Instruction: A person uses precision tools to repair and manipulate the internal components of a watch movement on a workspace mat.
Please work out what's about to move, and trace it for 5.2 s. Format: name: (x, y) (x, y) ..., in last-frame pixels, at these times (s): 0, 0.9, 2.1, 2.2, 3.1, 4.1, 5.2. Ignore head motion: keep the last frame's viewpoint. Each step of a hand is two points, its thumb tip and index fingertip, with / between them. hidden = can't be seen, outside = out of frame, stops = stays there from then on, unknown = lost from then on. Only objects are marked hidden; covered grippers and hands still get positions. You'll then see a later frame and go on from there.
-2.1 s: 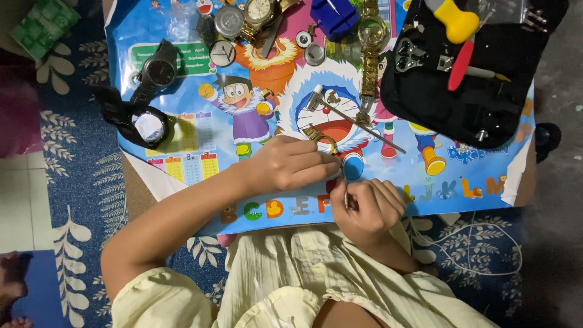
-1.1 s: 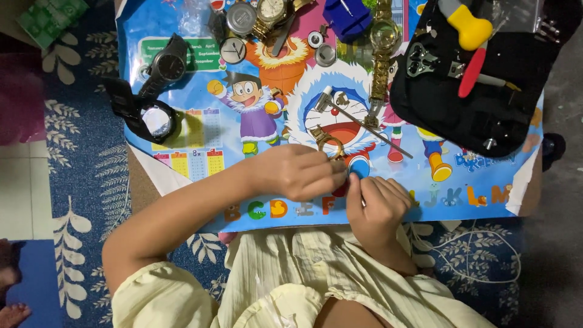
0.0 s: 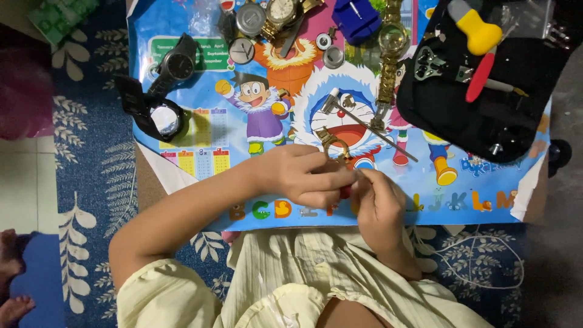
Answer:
thin silver precision screwdriver: (357, 176) (357, 169) (360, 181) (359, 180) (367, 194) hidden hidden
left hand: (346, 178)/(332, 188) (349, 157)/(350, 160) (353, 166)/(345, 173) (352, 166)/(346, 171) (352, 175)/(346, 168) (346, 187)/(341, 184) (347, 187)/(345, 181)
right hand: (368, 174)/(352, 182) (367, 175)/(347, 177) (365, 186)/(353, 205) (366, 185)/(355, 207) (369, 202)/(353, 194) (384, 189)/(362, 197) (367, 182)/(354, 188)

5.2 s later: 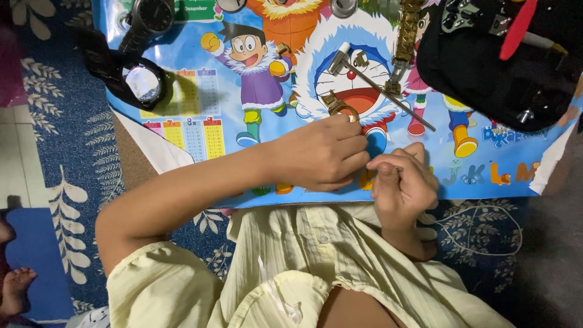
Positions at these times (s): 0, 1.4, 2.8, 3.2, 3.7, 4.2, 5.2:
gold watch case with metal band: (343, 111) (338, 106) (334, 98) stops
thin silver precision screwdriver: hidden (388, 160) (403, 176) (404, 187) (399, 191) (370, 181) (361, 191)
left hand: (361, 166)/(357, 157) (363, 147)/(373, 143) (350, 85)/(345, 97) (341, 63)/(338, 81) (330, 30)/(326, 42) outside outside
right hand: (384, 159)/(368, 165) (384, 155)/(364, 173) (384, 173)/(367, 170) (384, 175)/(365, 175) (381, 173)/(360, 177) (357, 172)/(348, 174) (343, 181)/(340, 180)

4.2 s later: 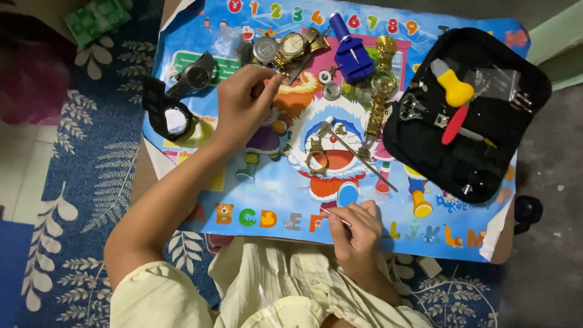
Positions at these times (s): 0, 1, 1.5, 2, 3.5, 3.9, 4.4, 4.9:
thin silver precision screwdriver: (337, 218) (330, 226) (333, 226) (331, 224) (323, 223) (347, 207) (306, 215) (306, 215)
left hand: (281, 80)/(278, 80) (333, 87)/(333, 84) (333, 98)/(336, 93) (344, 106)/(327, 99) (325, 106)/(329, 85) (288, 115)/(283, 107) (281, 127)/(282, 120) (270, 121)/(271, 115)
right hand: (329, 215)/(323, 217) (318, 221)/(315, 221) (324, 216)/(322, 222) (323, 215)/(321, 223) (315, 220)/(314, 219) (348, 209)/(342, 197) (312, 222)/(316, 198) (328, 201)/(321, 197)

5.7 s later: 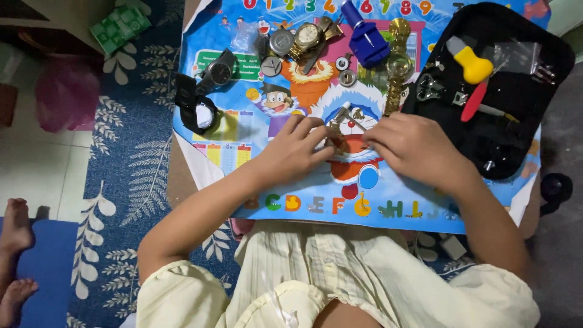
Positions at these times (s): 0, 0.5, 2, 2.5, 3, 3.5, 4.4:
gold watch case with metal band: (332, 141) (327, 141) (303, 108) (309, 114) (315, 120) (328, 138) (347, 147)
left hand: (332, 149)/(331, 147) (320, 134)/(322, 132) (296, 111)/(291, 93) (297, 116)/(294, 98) (313, 124)/(310, 107) (328, 145)/(328, 120) (327, 150)/(327, 141)
right hand: (373, 141)/(370, 141) (362, 147)/(361, 147) (334, 146)/(337, 144) (333, 148)/(324, 139) (324, 152)/(324, 139) (337, 141)/(332, 133) (349, 141)/(344, 139)

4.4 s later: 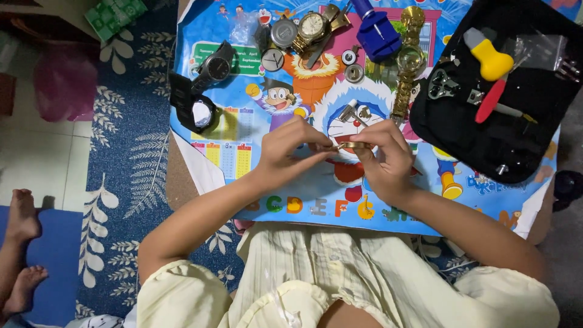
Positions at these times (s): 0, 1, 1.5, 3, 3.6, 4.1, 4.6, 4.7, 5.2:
gold watch case with metal band: (353, 146) (327, 147) (342, 137) (316, 128) (325, 134) stops
left hand: (332, 152)/(333, 142) (321, 136)/(318, 121) (340, 144)/(333, 116) (312, 115)/(317, 121) (327, 128)/(333, 136) (330, 133)/(338, 135) stops
right hand: (356, 141)/(351, 139) (329, 152)/(333, 135) (341, 140)/(345, 138) (341, 147)/(345, 143) (339, 150)/(341, 149) (335, 145)/(343, 153) stops

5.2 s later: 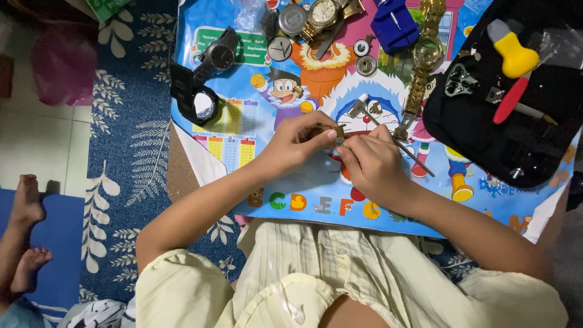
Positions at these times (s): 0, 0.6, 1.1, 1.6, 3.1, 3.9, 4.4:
left hand: (333, 132)/(338, 135) (334, 133)/(338, 135) (333, 131)/(339, 135) (334, 132)/(340, 135) (340, 138)/(334, 146) (339, 134)/(336, 135) (341, 142)/(334, 137)
right hand: (336, 145)/(345, 155) (336, 144)/(344, 155) (336, 142)/(345, 155) (337, 141)/(346, 154) (345, 143)/(346, 154) (342, 143)/(349, 157) (366, 135)/(368, 147)

